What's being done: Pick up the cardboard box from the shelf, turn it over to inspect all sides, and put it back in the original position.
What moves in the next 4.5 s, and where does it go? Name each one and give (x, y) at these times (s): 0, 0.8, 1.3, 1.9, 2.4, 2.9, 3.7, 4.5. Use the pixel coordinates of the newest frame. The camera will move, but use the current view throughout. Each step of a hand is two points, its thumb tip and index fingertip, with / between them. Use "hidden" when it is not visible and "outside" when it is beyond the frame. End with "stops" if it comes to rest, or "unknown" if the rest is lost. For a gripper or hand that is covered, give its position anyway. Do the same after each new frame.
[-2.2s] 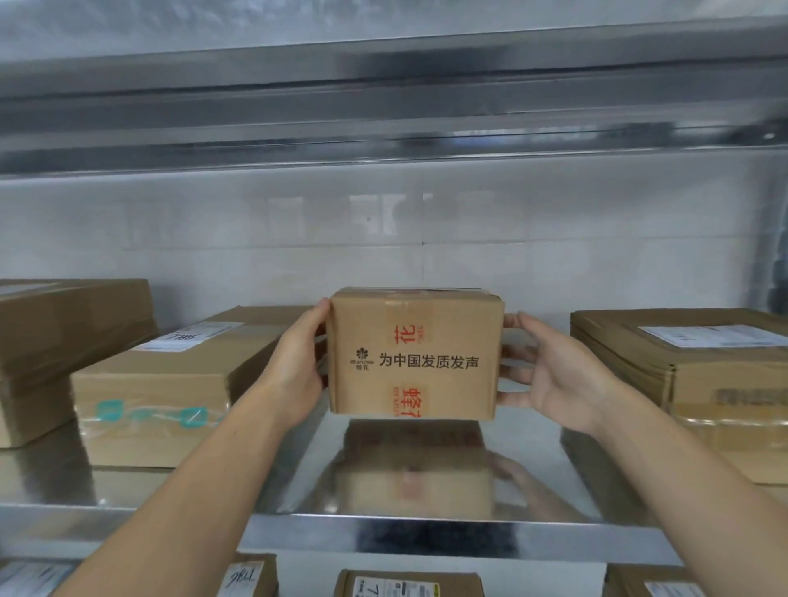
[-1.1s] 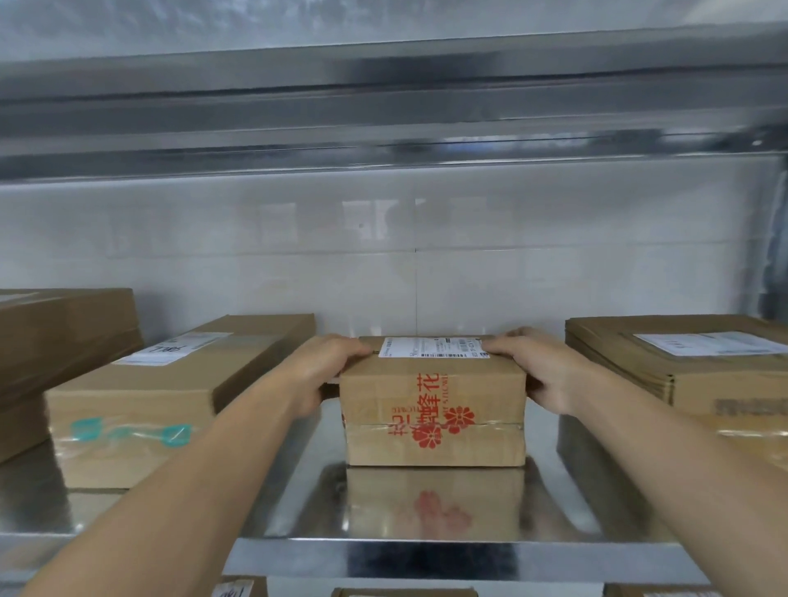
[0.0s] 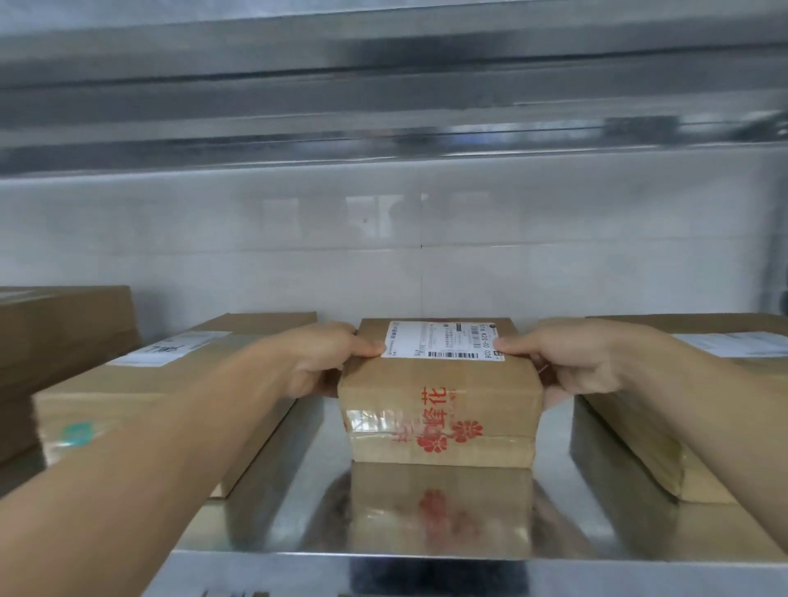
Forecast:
small cardboard box with red flower tape: (440, 393) (441, 400) (442, 401) (443, 399) (442, 364) (444, 405) (443, 412) (442, 386)
left hand: (383, 349)/(385, 355) (381, 315)/(383, 337) (383, 337)/(388, 345) (384, 335)/(388, 345) (365, 293)/(372, 324) (380, 339)/(379, 351) (385, 361)/(385, 373) (380, 349)/(386, 359)
right hand: (492, 352)/(488, 370) (493, 317)/(498, 344) (483, 343)/(487, 367) (486, 342)/(493, 365) (529, 276)/(518, 321) (496, 339)/(496, 349) (478, 361)/(481, 379) (479, 334)/(482, 352)

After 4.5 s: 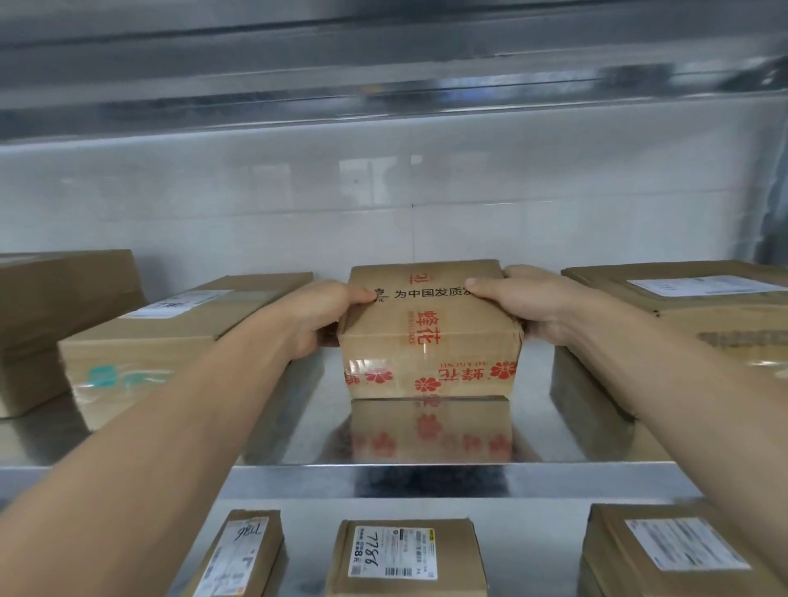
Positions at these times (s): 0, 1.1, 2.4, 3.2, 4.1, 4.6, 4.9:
small cardboard box with red flower tape: (430, 330) (416, 333) (411, 333) (403, 299) (415, 320) (439, 309) (435, 295)
left hand: (372, 298)/(378, 307) (363, 274)/(358, 285) (358, 282)/(355, 294) (341, 256)/(346, 273) (366, 249)/(363, 266) (351, 290)/(344, 323) (360, 289)/(370, 319)
right hand: (463, 282)/(467, 300) (459, 265)/(462, 284) (456, 278)/(462, 297) (486, 308)/(453, 313) (438, 246)/(444, 278) (491, 238)/(477, 254) (507, 256)/(484, 261)

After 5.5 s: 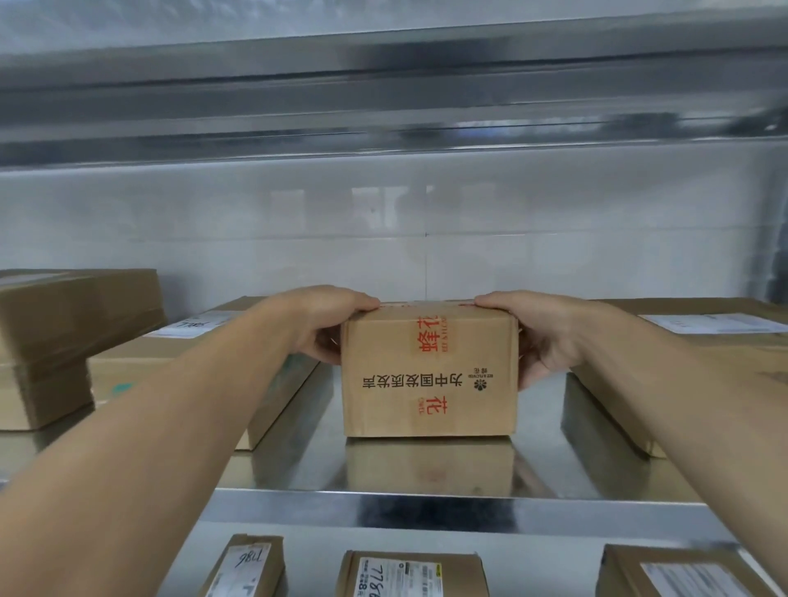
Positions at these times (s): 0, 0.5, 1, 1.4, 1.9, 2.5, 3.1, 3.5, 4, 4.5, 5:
small cardboard box with red flower tape: (430, 369) (429, 351) (423, 355) (431, 367) (432, 362) (422, 359) stops
large brown cardboard box with cartoon print and white label: (696, 364) (696, 364) (696, 364) (696, 364) (696, 364) (696, 364) (696, 364) (696, 364) outside outside outside
left hand: (378, 304)/(376, 324) (375, 301)/(377, 317) (353, 292)/(375, 316) (351, 300)/(391, 331) (358, 297)/(385, 332) (393, 205)/(390, 231) (630, 277)/(603, 279) (649, 289)/(606, 291) (639, 305)/(640, 321) (618, 307)/(653, 341) (624, 318)/(650, 353)
right hand: (469, 309)/(479, 343) (474, 302)/(476, 325) (493, 294)/(466, 315) (508, 296)/(460, 329) (505, 293)/(461, 330) (578, 225)/(569, 253) outside outside outside outside outside

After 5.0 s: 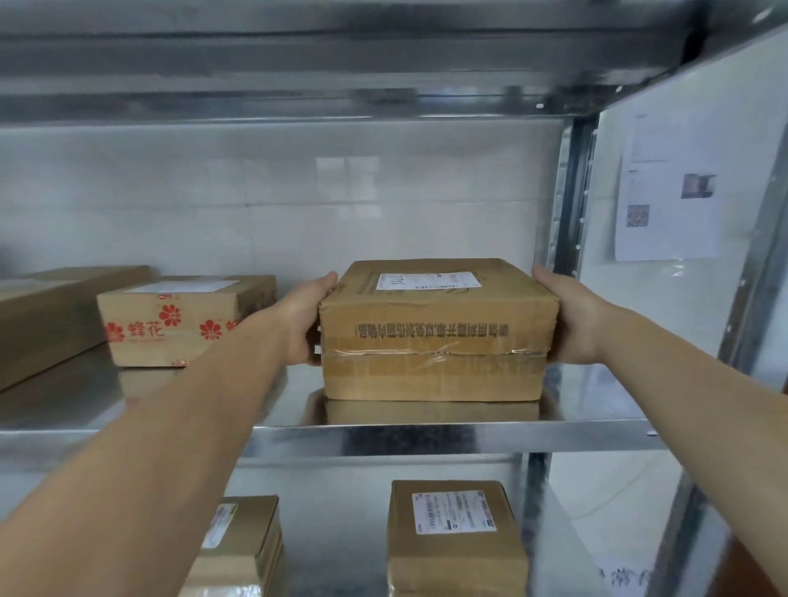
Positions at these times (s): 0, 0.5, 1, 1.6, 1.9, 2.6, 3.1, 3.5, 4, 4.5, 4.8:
large brown cardboard box with cartoon print and white label: (437, 331) (436, 325) (432, 293) (440, 272) (437, 276) (431, 288) (431, 276) (432, 248) (426, 273) (423, 264) (426, 249)
left hand: (338, 278)/(356, 309) (337, 267)/(357, 300) (332, 248)/(360, 268) (325, 233)/(349, 258) (322, 229)/(348, 249) (318, 223)/(347, 242) (307, 205)/(347, 207) (298, 209)/(324, 214) (321, 183)/(373, 205) (345, 186)/(358, 213) (319, 226)/(345, 225)
right hand: (530, 264)/(503, 298) (529, 260)/(501, 292) (522, 245)/(499, 264) (545, 224)/(504, 245) (550, 221)/(508, 242) (536, 226)/(517, 247) (577, 185)/(524, 231) (548, 262)/(517, 264) (494, 272)/(482, 284) (505, 278)/(486, 279) (504, 263)/(490, 269)

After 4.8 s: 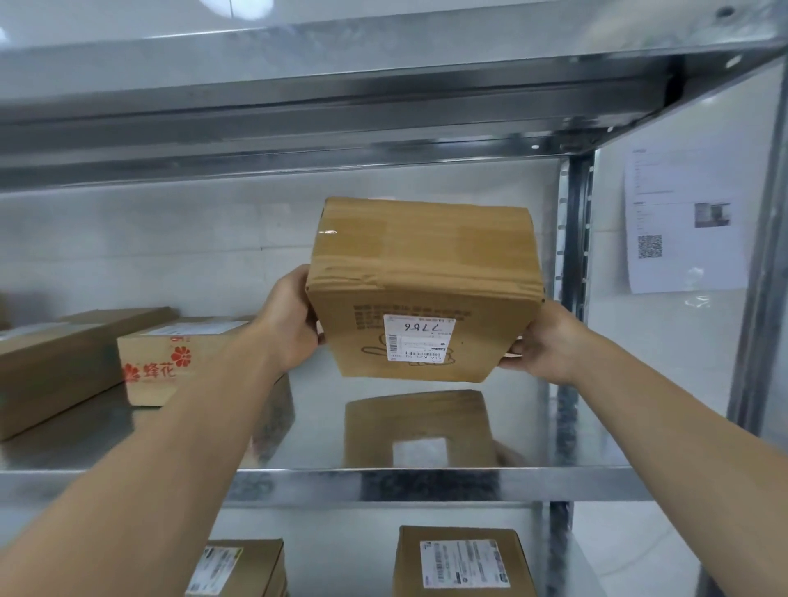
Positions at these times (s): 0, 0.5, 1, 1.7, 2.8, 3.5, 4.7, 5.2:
large brown cardboard box with cartoon print and white label: (424, 288) (418, 319) (421, 346) (417, 308) (420, 284) (411, 322) (428, 369) (429, 379)
left hand: (317, 271)/(341, 269) (325, 280)/(360, 305) (324, 285)/(352, 314) (302, 259)/(337, 292) (294, 269)/(313, 283) (286, 242)/(314, 244) (340, 309)/(342, 323) (353, 334)/(344, 356)
right hand: (498, 302)/(484, 308) (499, 273)/(477, 312) (501, 287)/(490, 316) (515, 254)/(492, 281) (542, 282)/(508, 277) (507, 337)/(486, 339) (502, 310)/(495, 321) (492, 324)/(499, 344)

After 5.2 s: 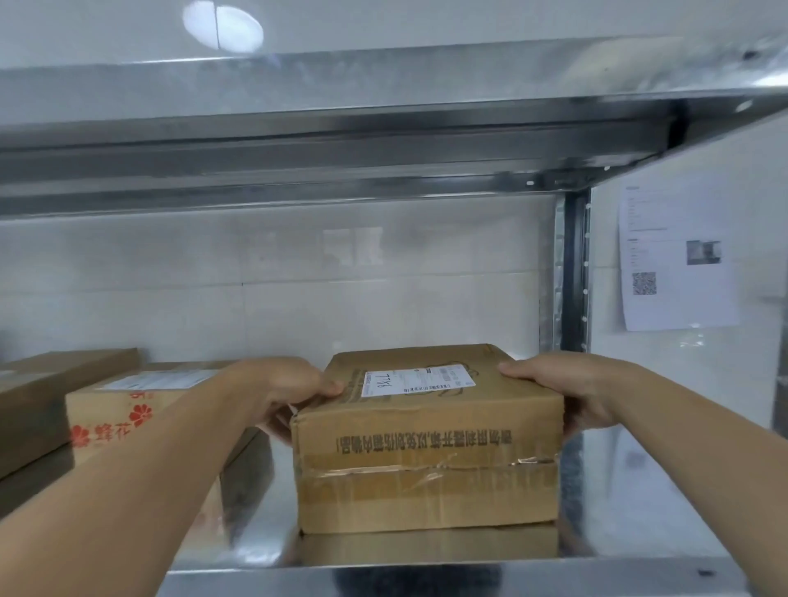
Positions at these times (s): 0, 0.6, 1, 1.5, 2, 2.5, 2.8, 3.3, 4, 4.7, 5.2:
large brown cardboard box with cartoon print and white label: (427, 438) (434, 440) (433, 436) (432, 364) (436, 398) (437, 399) (437, 401) (436, 397) (429, 393) (435, 428) (436, 431)
left hand: (340, 385)/(331, 411) (345, 394)/(333, 416) (343, 394)/(331, 416) (333, 342)/(340, 353) (295, 291)/(319, 349) (343, 302)/(333, 336) (342, 311)/(339, 337) (340, 302)/(336, 330) (309, 293)/(335, 352) (363, 374)/(353, 398) (359, 382)/(353, 401)
right hand: (495, 374)/(503, 395) (500, 390)/(514, 406) (499, 388)/(513, 406) (531, 311)/(519, 344) (555, 260)/(516, 322) (499, 320)/(510, 348) (509, 331)/(514, 353) (498, 308)/(505, 337) (530, 292)/(519, 333) (487, 367)/(504, 393) (489, 376)/(507, 397)

